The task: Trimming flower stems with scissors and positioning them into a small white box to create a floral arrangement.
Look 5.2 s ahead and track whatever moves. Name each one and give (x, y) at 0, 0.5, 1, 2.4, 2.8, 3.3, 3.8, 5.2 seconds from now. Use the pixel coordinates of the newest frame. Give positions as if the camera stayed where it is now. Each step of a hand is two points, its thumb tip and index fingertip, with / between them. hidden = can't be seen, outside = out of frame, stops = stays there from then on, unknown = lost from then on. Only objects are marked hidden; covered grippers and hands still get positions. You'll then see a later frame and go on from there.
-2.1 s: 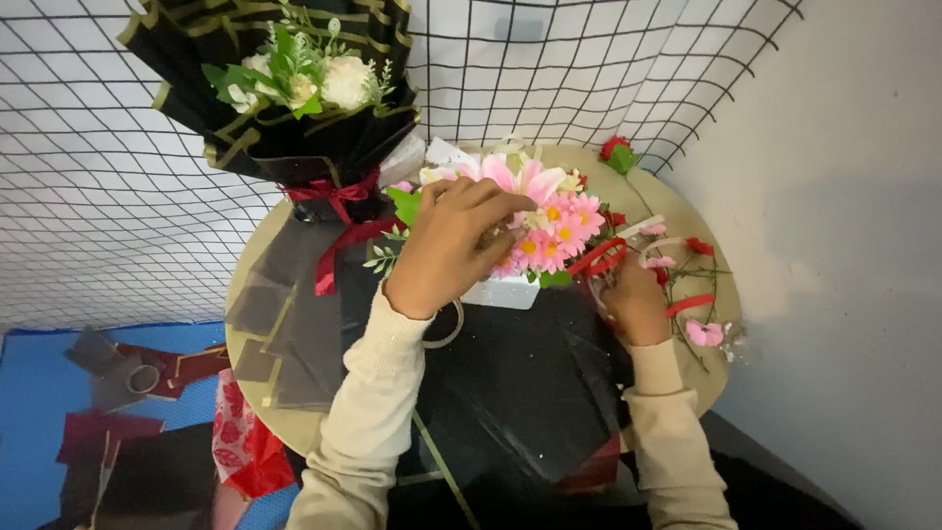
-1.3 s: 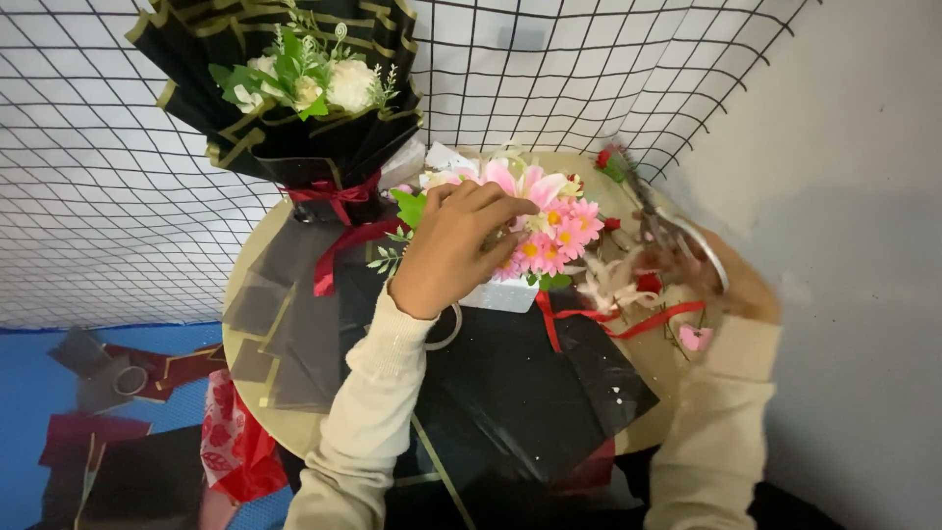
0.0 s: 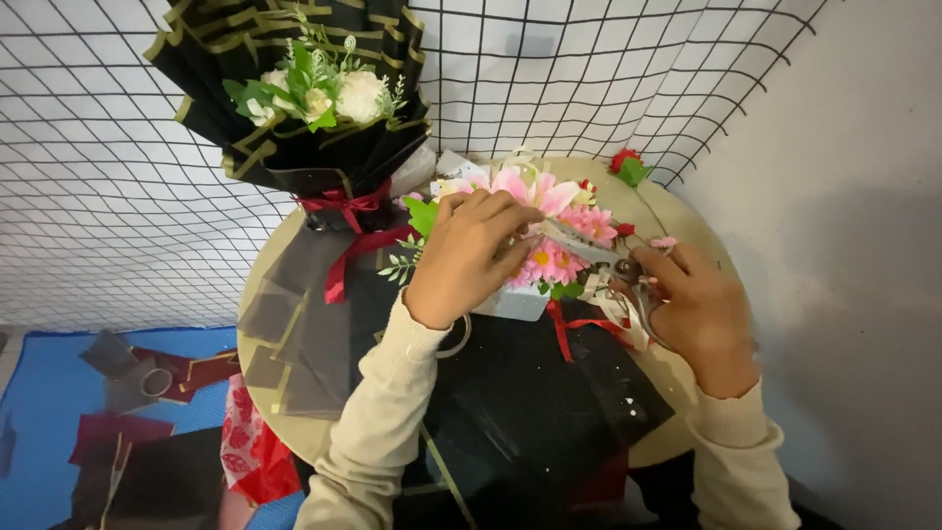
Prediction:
metal scissors: (624, 269) (630, 266) (619, 268) (682, 183) (632, 190) (600, 223) (587, 242) (601, 248)
left hand: (526, 247)/(540, 221) (530, 248)/(542, 224) (528, 246)/(538, 221) (536, 252)/(553, 234) (530, 245)/(542, 213) (498, 218)/(510, 208) (478, 206)/(479, 194) (507, 226)/(498, 229)
right hand: (640, 280)/(628, 253) (679, 294)/(649, 253) (655, 282)/(624, 253) (620, 217)/(633, 196) (588, 237)/(591, 199) (584, 266)/(595, 217) (645, 291)/(597, 223) (658, 300)/(605, 225)

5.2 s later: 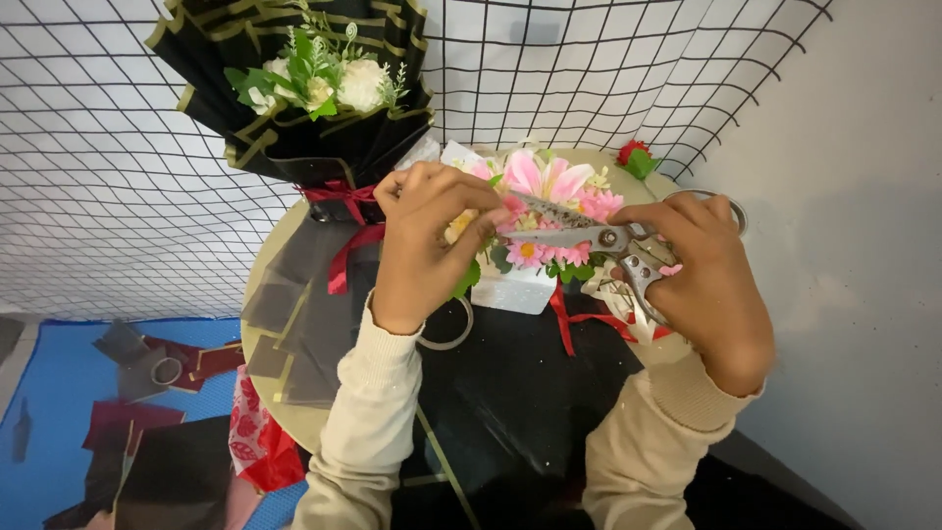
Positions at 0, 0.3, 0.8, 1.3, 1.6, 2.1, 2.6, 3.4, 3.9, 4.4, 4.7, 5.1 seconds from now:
metal scissors: (608, 238) (602, 240) (602, 241) (608, 237) (620, 235) (630, 231) (638, 232) (622, 244) (614, 246) (617, 240) (654, 208) (665, 229)
left hand: (511, 214)/(502, 217) (519, 227)/(524, 226) (527, 242)/(537, 233) (484, 229)/(518, 227) (482, 208)/(494, 234) (504, 214)/(503, 238) (506, 217)/(519, 225) (497, 210)/(492, 188) (500, 208)/(497, 205) (502, 204)/(502, 203) (483, 189)/(487, 193) (431, 163)/(443, 166)
right hand: (666, 292)/(612, 215) (661, 294)/(613, 220) (659, 300)/(612, 222) (620, 269)/(614, 228) (640, 267)/(622, 223) (629, 267)/(634, 223) (633, 270)/(640, 218) (684, 285)/(639, 228) (684, 284)/(629, 229) (692, 292)/(632, 226) (651, 248)/(664, 207) (651, 257)/(667, 223)

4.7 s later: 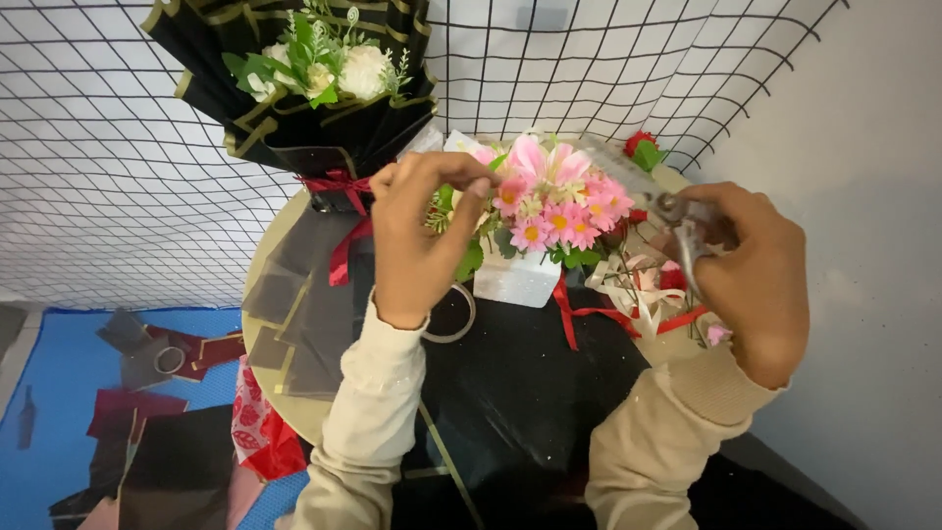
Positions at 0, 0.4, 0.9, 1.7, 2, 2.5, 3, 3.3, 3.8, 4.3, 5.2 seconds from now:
metal scissors: (667, 205) (674, 224) (640, 269) (630, 277) stops
left hand: (487, 181)/(491, 185) (433, 154)/(445, 157) (433, 158)/(435, 147) (442, 163)/(450, 158) (470, 184)/(477, 180) (487, 203)/(494, 219) (498, 208)/(528, 196) (505, 221)/(550, 176) (485, 215)/(506, 170) (497, 229)/(523, 181) (520, 225)/(543, 190)
right hand: (659, 243)/(673, 201) (657, 252)/(673, 217) (641, 267)/(651, 240) (669, 192)/(662, 169) (597, 195)/(588, 181) (582, 190)/(570, 183) (572, 195)/(566, 194) (554, 201)/(552, 197) (559, 216)/(558, 212) (558, 210)/(554, 204) (613, 185)/(603, 185)

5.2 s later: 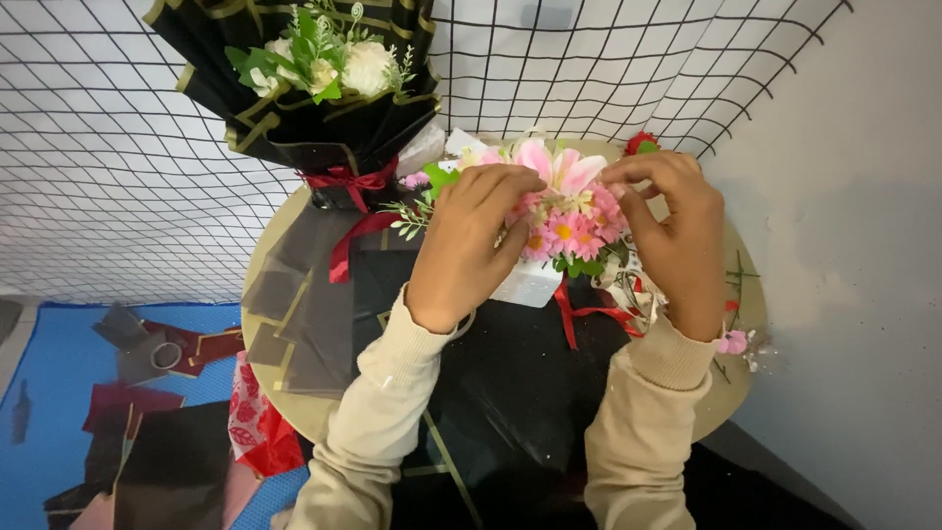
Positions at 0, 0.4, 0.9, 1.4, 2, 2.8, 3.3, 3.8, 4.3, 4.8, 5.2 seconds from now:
left hand: (521, 223)/(544, 188) (542, 218)/(551, 187) (544, 213)/(548, 185) (546, 218)/(555, 188) (572, 224)/(571, 200) (571, 229)/(572, 220) (567, 233)/(567, 225) (537, 227)/(550, 200) (531, 223)/(543, 204) stops
right hand: (615, 184)/(605, 184) (594, 186)/(587, 186) (601, 197)/(589, 189) (585, 201)/(582, 197) (584, 206)/(583, 204) (584, 232)/(579, 227) (578, 232)/(578, 222) (583, 220)/(581, 215) (555, 218)/(558, 199) (545, 215)/(552, 211) (543, 215)/(550, 212)

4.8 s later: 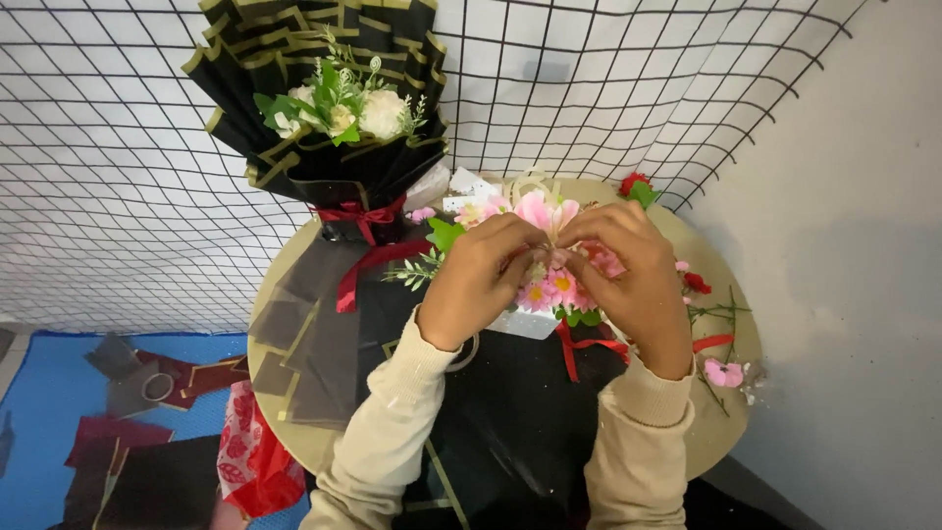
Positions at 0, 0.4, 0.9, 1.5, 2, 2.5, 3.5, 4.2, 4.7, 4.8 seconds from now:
left hand: (532, 253)/(550, 245) (534, 253)/(552, 242) (539, 253)/(555, 241) (547, 256)/(562, 236) (539, 244)/(555, 232) (547, 256)/(557, 242) stops

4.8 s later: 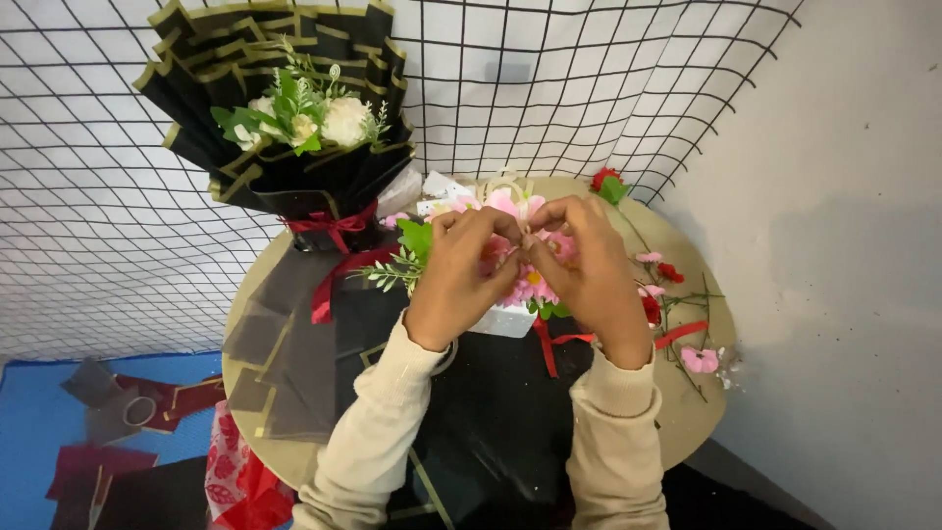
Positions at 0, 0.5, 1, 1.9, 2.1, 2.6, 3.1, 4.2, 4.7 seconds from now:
left hand: (519, 256)/(522, 239) (516, 254)/(515, 241) (516, 252)/(507, 226) (490, 254)/(501, 210) (493, 255)/(504, 217) (498, 258)/(512, 219) (512, 249)/(521, 237) (501, 238)/(521, 227) (503, 261)/(513, 203)
right hand: (524, 243)/(531, 228) (529, 236)/(535, 240) (531, 232)/(534, 237) (610, 217)/(588, 203) (608, 217)/(592, 204) (588, 222)/(587, 208) (522, 253)/(525, 242) (529, 244)/(531, 241) (597, 236)/(592, 228)

